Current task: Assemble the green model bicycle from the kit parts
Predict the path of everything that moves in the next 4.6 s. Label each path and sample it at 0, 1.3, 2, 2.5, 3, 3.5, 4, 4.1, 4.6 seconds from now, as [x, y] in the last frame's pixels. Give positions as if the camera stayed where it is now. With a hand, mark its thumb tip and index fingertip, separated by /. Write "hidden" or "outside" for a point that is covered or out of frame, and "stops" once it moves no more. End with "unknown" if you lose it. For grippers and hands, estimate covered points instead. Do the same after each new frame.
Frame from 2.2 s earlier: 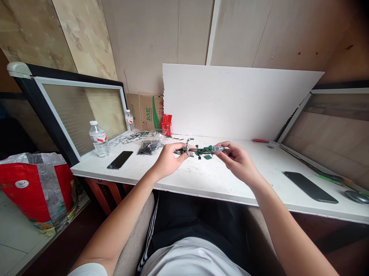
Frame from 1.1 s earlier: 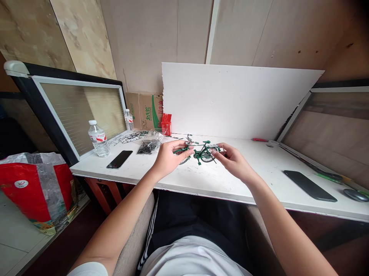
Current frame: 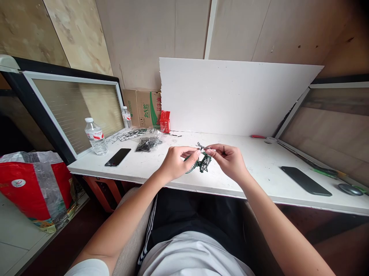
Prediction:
green model bicycle: [201, 159] [198, 168] [199, 167] [199, 167] [197, 167] [198, 167] [193, 169] [192, 169] [195, 169]
right hand: [206, 150]/[205, 152] [204, 152]/[199, 153] [204, 151]/[200, 153] [203, 151]/[199, 153] [203, 152]/[198, 154] [202, 153]/[198, 155] [201, 155]/[195, 157] [200, 156]/[195, 158] [203, 158]/[197, 160]

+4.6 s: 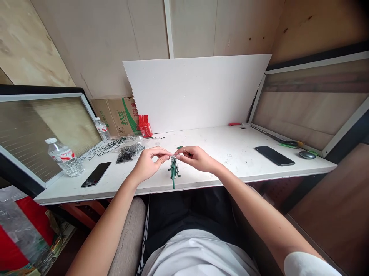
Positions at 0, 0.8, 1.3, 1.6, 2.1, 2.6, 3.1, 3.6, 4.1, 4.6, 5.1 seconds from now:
green model bicycle: [174, 169] [177, 171] [177, 170] [176, 171] [177, 176] [178, 176] [180, 176] [179, 178] stops
left hand: [171, 156]/[173, 156] [172, 155]/[173, 153] [172, 156]/[174, 153] [172, 156]/[173, 154] [175, 159]/[176, 156] [175, 159]/[175, 156] [175, 159]/[176, 157] [176, 159]/[175, 157] [176, 160]/[176, 159] stops
right hand: [177, 157]/[175, 160] [179, 156]/[175, 157] [178, 154]/[177, 158] [178, 155]/[176, 158] [181, 161]/[180, 160] [182, 160]/[180, 160] [182, 160]/[181, 160] [184, 159]/[182, 161] [184, 160]/[185, 162] stops

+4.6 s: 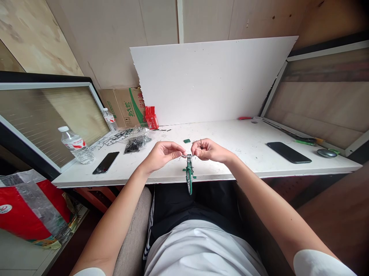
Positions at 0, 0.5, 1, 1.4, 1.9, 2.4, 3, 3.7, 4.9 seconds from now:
green model bicycle: [189, 172] [189, 171] [189, 171] [188, 169] [187, 168] [185, 168] [185, 168] [184, 167] [186, 158]
right hand: [194, 153]/[194, 156] [194, 151]/[195, 154] [193, 152]/[194, 155] [192, 151]/[193, 154] [191, 151]/[192, 153] [190, 151]/[191, 154] [190, 150]/[191, 152] [189, 146]/[187, 151] [189, 139]/[192, 144]

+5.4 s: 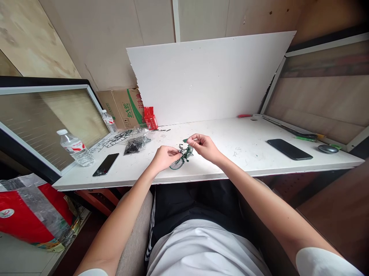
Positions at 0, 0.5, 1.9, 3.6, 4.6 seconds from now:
left hand: [183, 155]/[182, 155] [178, 152]/[176, 151] [178, 151]/[175, 151] [177, 156]/[175, 155] [180, 159]/[177, 157]
right hand: [187, 140]/[189, 144] [195, 145]/[196, 144] [193, 156]/[205, 154] unknown

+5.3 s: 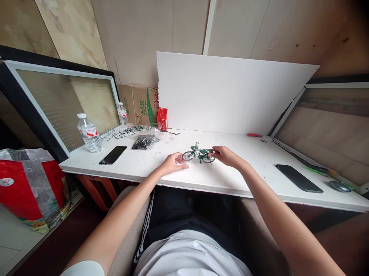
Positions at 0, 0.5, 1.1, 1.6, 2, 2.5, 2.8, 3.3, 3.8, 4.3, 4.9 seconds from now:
green model bicycle: [198, 154] [224, 142] [231, 141] stops
small green plastic plate: [196, 148] [196, 148] [196, 148] [196, 148] [196, 148] [196, 148] [193, 148] [191, 150] [194, 154] [190, 154] [185, 153]
small green plastic plate: [204, 151] [204, 151] [204, 151] [204, 151] [204, 151] hidden hidden hidden [202, 151] [198, 154] [194, 155]
right hand: [209, 153]/[215, 157] [230, 141]/[234, 144] [238, 140]/[241, 143] [236, 133]/[240, 134] [205, 144]/[207, 143] [193, 148]/[199, 149] [194, 149]/[197, 149] [193, 151]/[193, 147] [204, 147]/[205, 148] [194, 154]/[194, 153] [191, 158]/[192, 154]

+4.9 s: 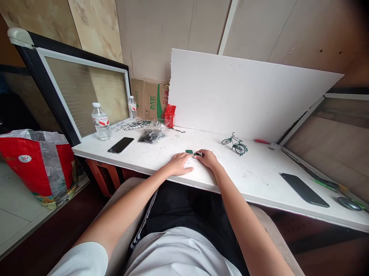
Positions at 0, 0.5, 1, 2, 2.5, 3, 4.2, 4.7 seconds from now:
small green plastic plate: [189, 151] [188, 155] [188, 159] [185, 152] [188, 155] [188, 155] [188, 152] [188, 152]
small green plastic plate: [198, 154] [199, 154] [201, 153] [192, 155] [191, 158] [192, 159] [191, 156] [190, 155]
left hand: [194, 169]/[194, 156] [196, 166]/[194, 152] [190, 162]/[191, 158] [185, 154]/[188, 150] [191, 157]/[188, 150] stops
right hand: [195, 156]/[196, 153] [194, 155]/[199, 154] [196, 153]/[199, 154] [194, 153]/[195, 157] [191, 154]/[192, 158] [190, 154]/[193, 162] [190, 159]/[188, 157] [190, 160]/[188, 157]

